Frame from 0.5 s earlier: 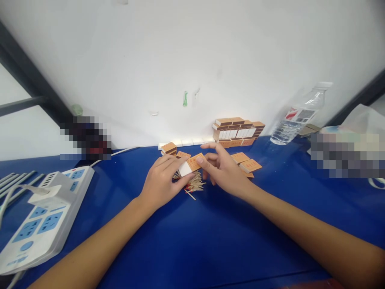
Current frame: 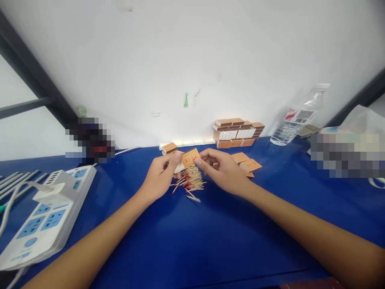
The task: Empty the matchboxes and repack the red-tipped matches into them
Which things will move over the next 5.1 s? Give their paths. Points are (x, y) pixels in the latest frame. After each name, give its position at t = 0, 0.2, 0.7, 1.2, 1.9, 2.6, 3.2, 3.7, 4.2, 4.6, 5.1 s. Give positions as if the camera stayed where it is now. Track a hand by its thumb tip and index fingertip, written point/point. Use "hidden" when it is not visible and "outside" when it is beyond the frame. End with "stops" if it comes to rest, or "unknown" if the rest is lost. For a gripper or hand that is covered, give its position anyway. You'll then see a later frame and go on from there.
orange matchbox sleeve: (191, 157) (191, 156) (210, 136) (271, 137) (266, 137) (264, 136) stops
white matchbox tray: (179, 167) (179, 161) (175, 159) (170, 156) (171, 159) (173, 159) (182, 166) (171, 159) (160, 152) (151, 146) (151, 146)
left hand: (182, 151)/(183, 172) (183, 152)/(180, 170) (177, 154)/(179, 158) (174, 152)/(175, 158) (175, 153)/(175, 159) (177, 153)/(176, 156) (183, 158)/(181, 160) (157, 142)/(159, 149) (125, 134)/(133, 141) (175, 165)/(170, 169) (180, 186)/(175, 179)
right hand: (195, 159)/(196, 162) (195, 160)/(200, 165) (216, 135)/(221, 146) (274, 135)/(283, 142) (273, 136)/(277, 140) (262, 137)/(268, 134) (229, 141)/(224, 136) (183, 151)/(184, 155) (145, 153)/(144, 151) (187, 156)/(189, 160) (206, 164)/(204, 168)

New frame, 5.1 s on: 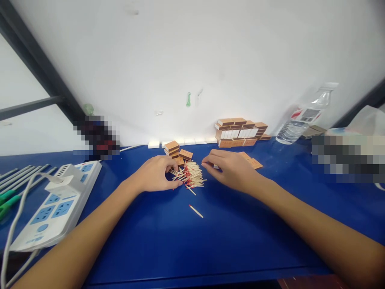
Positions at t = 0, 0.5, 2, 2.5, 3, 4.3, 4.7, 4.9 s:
pile of red-tipped matches: (191, 174) (188, 174) (188, 176) (195, 179) (195, 178) (198, 180) (197, 182) (192, 176)
left hand: (181, 183)/(175, 176) (168, 163)/(163, 163) (174, 178)/(168, 181) (196, 171)/(191, 177) (198, 172)/(192, 177) (198, 176)/(200, 177) (200, 176)/(201, 178) (192, 193)/(185, 189)
right hand: (206, 162)/(204, 166) (193, 204)/(199, 205) (197, 179)/(201, 182) (196, 169)/(194, 169) (201, 165)/(205, 169) (204, 173)/(194, 175) (197, 170)/(197, 169) (196, 182)/(200, 181)

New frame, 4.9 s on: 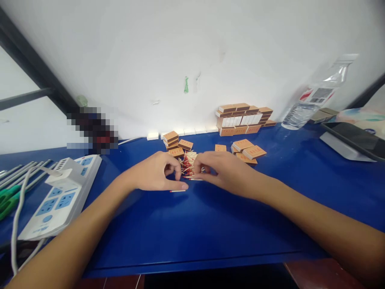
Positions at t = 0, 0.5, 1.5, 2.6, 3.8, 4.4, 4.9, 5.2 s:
left hand: (190, 183)/(183, 179) (184, 191)/(179, 191) (180, 173)/(176, 172) (180, 170)/(178, 173) (168, 172)/(168, 173) (186, 183)/(190, 185) (183, 174)/(183, 177) (183, 177)/(184, 178)
right hand: (194, 172)/(198, 170) (198, 176)/(199, 176) (197, 177)/(200, 181) (202, 178)/(202, 178) (201, 174)/(202, 177) (204, 167)/(205, 169) (201, 177)/(204, 179) (198, 185)/(202, 186)

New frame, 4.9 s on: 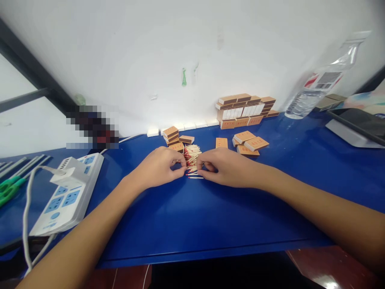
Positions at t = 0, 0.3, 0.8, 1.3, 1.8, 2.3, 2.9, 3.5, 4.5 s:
left hand: (184, 169)/(185, 171) (184, 171)/(186, 173) (191, 175)/(186, 175) (197, 160)/(193, 156) (200, 172)/(191, 172) (179, 150)/(170, 156) (171, 166)/(165, 169) (197, 153)/(195, 158) (174, 159)/(175, 153)
right hand: (203, 171)/(205, 173) (200, 179)/(203, 179) (200, 173)/(202, 175) (193, 158)/(198, 163) (201, 164)/(201, 167) (197, 178)/(197, 173) (197, 167)/(200, 169) (188, 162)/(190, 161) (197, 169)/(201, 168)

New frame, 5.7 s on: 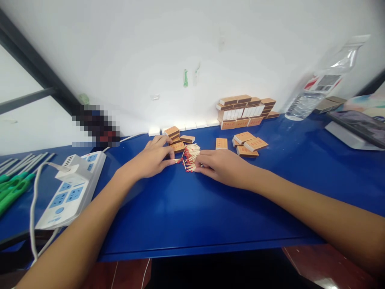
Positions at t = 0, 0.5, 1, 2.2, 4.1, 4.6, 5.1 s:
left hand: (177, 161)/(172, 162) (175, 156)/(170, 159) (174, 147)/(172, 148) (196, 149)/(195, 152) (198, 169)/(195, 167) (194, 165)/(195, 160) (166, 144)/(158, 147)
right hand: (197, 169)/(201, 170) (198, 167)/(202, 169) (199, 162)/(202, 165) (199, 144)/(204, 155) unknown

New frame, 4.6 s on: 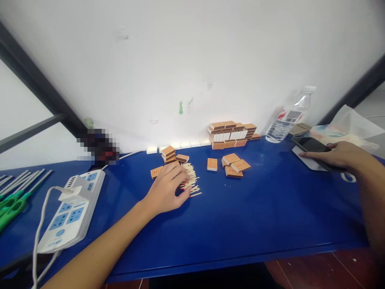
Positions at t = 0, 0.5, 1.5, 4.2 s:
orange matchbox sleeve: (156, 172) (162, 173) (176, 170) hidden
left hand: (190, 187)/(191, 183) (165, 166)/(158, 168) (178, 174)/(178, 163) (191, 181)/(193, 168)

